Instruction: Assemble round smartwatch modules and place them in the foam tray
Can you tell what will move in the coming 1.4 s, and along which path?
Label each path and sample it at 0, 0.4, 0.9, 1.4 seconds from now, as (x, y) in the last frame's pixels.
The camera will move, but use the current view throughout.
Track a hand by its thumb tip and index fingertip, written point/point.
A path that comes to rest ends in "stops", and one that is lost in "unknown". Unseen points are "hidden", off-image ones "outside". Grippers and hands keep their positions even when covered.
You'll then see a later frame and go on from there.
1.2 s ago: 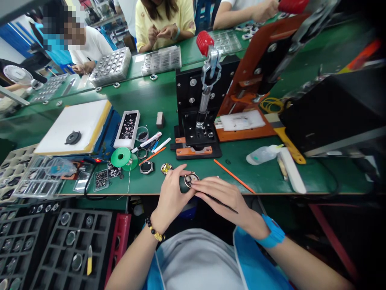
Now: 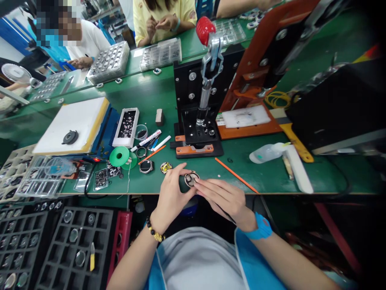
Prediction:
black tweezers: (221, 209) (228, 205) (239, 200) (261, 205)
right hand: (203, 190)/(195, 184) (209, 188)/(203, 181) (219, 183)/(215, 178) (236, 182)/(234, 178)

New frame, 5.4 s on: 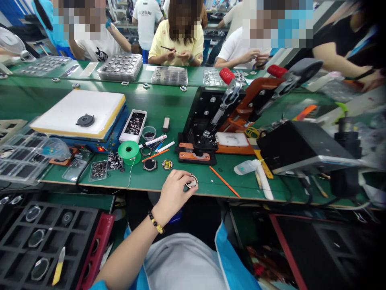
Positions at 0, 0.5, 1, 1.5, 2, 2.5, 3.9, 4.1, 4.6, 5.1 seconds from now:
round rose-gold watch back cover: (192, 182) (192, 181) (198, 181) (184, 177) (180, 169) (192, 176) (189, 174) stops
black tweezers: hidden hidden hidden (254, 183) (232, 186) (237, 186) (240, 184) (242, 186) (229, 182) (211, 190)
round watch module with yellow circuitry: (168, 164) (168, 164) (168, 164) (168, 164) (168, 164) (168, 164) (169, 161) (167, 161) (198, 185) (194, 197)
left hand: (197, 187)/(195, 183) (196, 187)/(195, 183) (196, 185)/(191, 171) (170, 170)/(178, 172) (174, 170)/(170, 167) (184, 173)/(181, 174) (175, 163)/(170, 151) (175, 163)/(174, 153) (213, 188)/(204, 178) (202, 191)/(199, 184)

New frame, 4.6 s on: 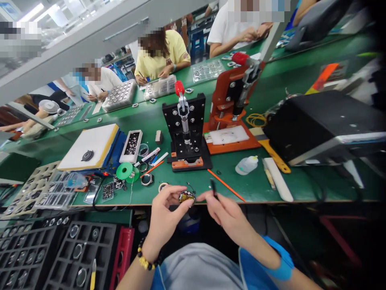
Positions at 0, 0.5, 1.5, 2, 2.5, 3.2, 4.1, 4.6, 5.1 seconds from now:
black tweezers: (214, 190) (196, 201) (199, 203) (198, 202) (195, 202) (195, 200) (196, 203) (197, 205) (203, 204)
round watch module with yellow circuitry: (187, 197) (186, 209) (191, 212) (191, 213) (192, 217) (186, 208) (185, 209) (187, 214) (187, 215)
left hand: (191, 200)/(185, 189) (181, 204)/(185, 196) (191, 223)/(186, 200) (191, 224)/(187, 201) (193, 225)/(191, 205) (180, 206)/(187, 205) (178, 204)/(185, 214) (182, 212)/(190, 205) (185, 219)/(185, 204)
right hand: (208, 195)/(203, 207) (191, 206)/(193, 220) (193, 207)/(190, 215) (194, 208)/(189, 215) (193, 209)/(186, 215) (195, 206)/(193, 220) (195, 209)/(192, 225) (197, 212)/(193, 226) (198, 210)/(197, 221)

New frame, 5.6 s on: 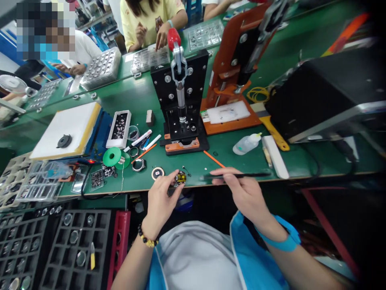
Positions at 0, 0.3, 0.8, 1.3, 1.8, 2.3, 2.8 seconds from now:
black tweezers: (238, 176) (230, 181) (222, 177) (217, 172) (208, 173) (206, 159) (205, 159)
round watch module with yellow circuitry: (180, 178) (184, 173) (185, 173) stops
left hand: (182, 185)/(179, 171) (185, 181)/(181, 167) (186, 180)/(182, 168) (186, 180)/(185, 172) stops
right hand: (222, 172)/(210, 175) (211, 178)/(205, 172) (204, 175)/(199, 172) (199, 171)/(194, 171) (198, 171)/(194, 172) (195, 162)/(194, 165) (195, 162)/(194, 165)

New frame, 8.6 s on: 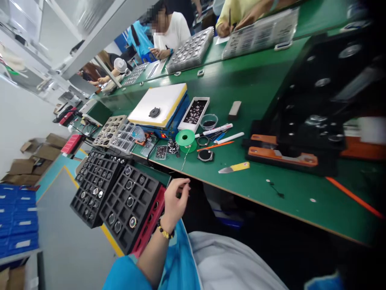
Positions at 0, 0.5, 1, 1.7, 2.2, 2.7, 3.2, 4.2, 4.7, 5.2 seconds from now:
round black watch back cover: hidden hidden (165, 181) (242, 216) (241, 222) (240, 226) (241, 232) (236, 229) (238, 231) (236, 223)
round black watch module: hidden hidden (167, 181) (245, 219) (245, 225) (246, 231) (255, 242) (257, 241) (250, 227) (263, 235)
left hand: (186, 183)/(187, 180) (144, 178)/(141, 180) (163, 180)/(159, 185) (247, 223)/(233, 215) (246, 233)/(231, 223) (246, 239)/(232, 222) (244, 242)/(243, 225) (236, 230)/(238, 222) (236, 235)/(237, 219) (236, 229)/(236, 214)

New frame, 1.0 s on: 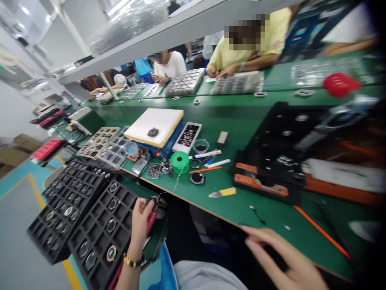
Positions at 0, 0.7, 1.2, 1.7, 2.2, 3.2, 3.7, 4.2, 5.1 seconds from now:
round black watch back cover: (154, 202) (232, 246) (231, 252) (230, 257) (231, 264) (226, 260) (228, 262) (227, 254) (219, 246)
round black watch module: (157, 202) (235, 249) (235, 256) (236, 262) (245, 274) (245, 273) (237, 256) (251, 266) (286, 265)
left hand: (153, 201)/(147, 207) (238, 254)/(223, 244) (237, 266)/(222, 253) (237, 272)/(222, 253) (235, 276)/(232, 254) (226, 261)/(227, 251) (227, 268)/(227, 249) (227, 260)/(225, 243) (215, 247)/(216, 235)
right hand: (243, 244)/(236, 230) (237, 265)/(235, 238) (240, 268)/(236, 252) (243, 279)/(234, 256) outside/(236, 267) outside/(238, 264) (237, 268)/(235, 249) (250, 277)/(251, 257) (280, 270)/(288, 259)

